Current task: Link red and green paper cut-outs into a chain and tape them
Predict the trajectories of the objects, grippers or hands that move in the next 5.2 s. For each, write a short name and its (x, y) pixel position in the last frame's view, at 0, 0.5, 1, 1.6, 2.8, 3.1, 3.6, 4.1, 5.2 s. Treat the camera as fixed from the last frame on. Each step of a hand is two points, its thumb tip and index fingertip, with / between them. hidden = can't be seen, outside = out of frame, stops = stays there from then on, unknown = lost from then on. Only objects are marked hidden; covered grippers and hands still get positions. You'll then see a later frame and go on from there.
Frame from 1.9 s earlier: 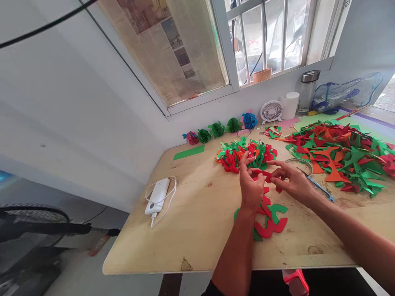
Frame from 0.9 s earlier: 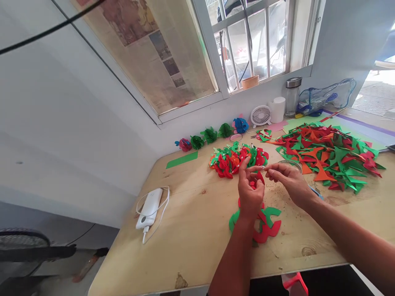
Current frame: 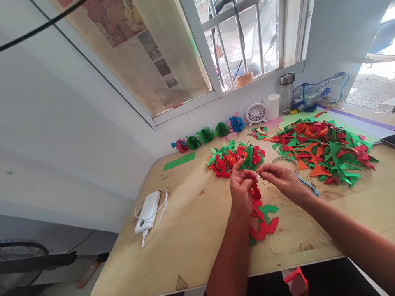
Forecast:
left hand: (254, 181)/(243, 161) (254, 182)/(245, 161) (253, 182)/(246, 163) (259, 186)/(255, 165) (257, 185)/(254, 166) (254, 184)/(250, 164) stops
right hand: (261, 173)/(257, 176) (259, 175)/(259, 180) (259, 177)/(259, 180) (263, 167)/(263, 167) (261, 169)/(263, 172) (259, 179)/(258, 179) (259, 182)/(258, 180) (258, 183)/(259, 182) (259, 183)/(261, 184)

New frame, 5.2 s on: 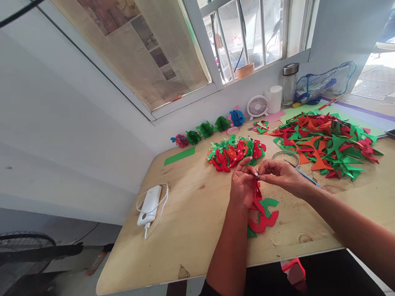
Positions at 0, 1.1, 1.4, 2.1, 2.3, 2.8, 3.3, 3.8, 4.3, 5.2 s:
red paper cut-out: (257, 187) (257, 172) (258, 172) (260, 172) (260, 172) (260, 174) (258, 174) (257, 175) (260, 178) (260, 178)
left hand: (254, 177)/(250, 159) (258, 173)/(246, 150) (259, 174)/(250, 150) (260, 174)/(252, 151) (259, 173)/(250, 151) (258, 173)/(248, 151) (257, 173)/(247, 151) (261, 174)/(250, 152) (260, 173)/(243, 152) (258, 177)/(244, 153)
right hand: (259, 177)/(262, 178) (259, 169)/(261, 171) (259, 169)/(261, 170) (260, 169)/(262, 170) (260, 170)/(262, 171) (261, 168)/(261, 171) (261, 167)/(261, 170) (260, 166)/(263, 173) (268, 158)/(267, 164) (265, 164)/(267, 170)

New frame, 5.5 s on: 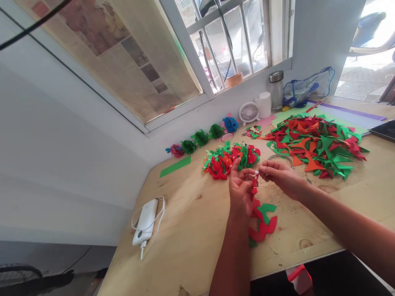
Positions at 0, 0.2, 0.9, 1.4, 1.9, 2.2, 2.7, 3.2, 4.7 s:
left hand: (253, 183)/(238, 160) (253, 184)/(238, 160) (254, 182)/(240, 160) (250, 177)/(233, 160) (249, 176)/(233, 160) (252, 177)/(235, 160) (252, 177)/(235, 161) (250, 178)/(234, 162) (249, 176)/(233, 161)
right hand: (259, 169)/(261, 174) (258, 170)/(260, 174) (260, 166)/(265, 173) (260, 169)/(262, 173) (254, 172)/(258, 176) (253, 173)/(258, 178) (257, 169)/(260, 174) (256, 176)/(256, 178) (254, 175)/(257, 181)

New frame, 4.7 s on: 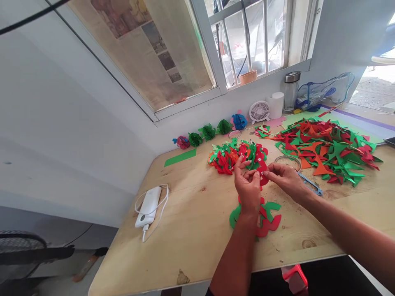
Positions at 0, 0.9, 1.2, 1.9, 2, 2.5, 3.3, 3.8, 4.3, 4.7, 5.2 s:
red paper cut-out: (262, 175) (264, 173) (264, 174) (259, 172) (258, 174) (259, 176) (263, 163) (263, 164) (259, 165) stops
left hand: (257, 173)/(242, 156) (261, 179)/(249, 155) (262, 180)/(257, 161) (258, 176)/(242, 156) (257, 174)/(241, 157) (255, 171)/(237, 157) (260, 173)/(241, 157) (258, 173)/(241, 158) (255, 173)/(239, 157) stops
right hand: (262, 172)/(264, 178) (272, 163)/(273, 169) (272, 164)/(274, 170) (275, 160)/(276, 167) (272, 162)/(272, 166) (262, 172)/(264, 162) (267, 165)/(272, 156) (270, 163)/(273, 155) (259, 175)/(259, 175) stops

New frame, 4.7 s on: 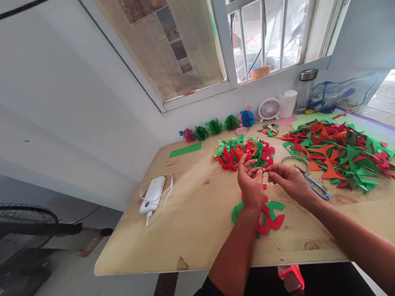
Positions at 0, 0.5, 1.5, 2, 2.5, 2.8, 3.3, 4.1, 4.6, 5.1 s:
red paper cut-out: (268, 161) (267, 160) (267, 161) (267, 159) (267, 160) (266, 160) (270, 162) (269, 164) (263, 172) (266, 173)
left hand: (261, 170)/(246, 154) (261, 170)/(247, 154) (261, 169)/(247, 155) (259, 171)/(247, 155) (258, 171)/(247, 154) (257, 171)/(245, 154) (263, 172)/(252, 155) (261, 169)/(250, 156) (263, 167)/(263, 167) (264, 167)/(266, 167)
right hand: (266, 173)/(265, 173) (267, 172)/(264, 174) (267, 172)/(263, 174) (267, 173)/(262, 174) (267, 175)/(262, 174) (268, 174)/(263, 173) (271, 167)/(272, 173) (270, 168)/(272, 175) (266, 175)/(268, 182) (274, 165)/(272, 168)

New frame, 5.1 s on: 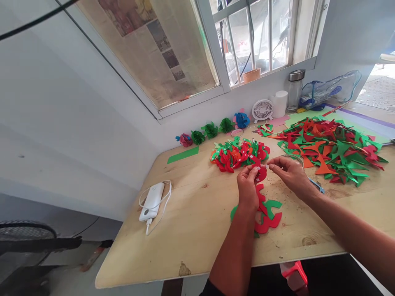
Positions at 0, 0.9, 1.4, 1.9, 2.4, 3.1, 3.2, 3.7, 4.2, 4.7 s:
red paper cut-out: (260, 173) (262, 175) (268, 175) (268, 168) stops
left hand: (259, 167)/(261, 167) (260, 168)/(260, 168) (269, 170)/(271, 171) (273, 174)/(265, 159) (270, 175)/(261, 156) (269, 174)/(263, 155) (268, 174)/(263, 155) (268, 174)/(262, 155) (269, 170)/(255, 155) (270, 174)/(260, 155)
right hand: (268, 164)/(267, 167) (270, 162)/(271, 165) (270, 164)/(269, 155) stops

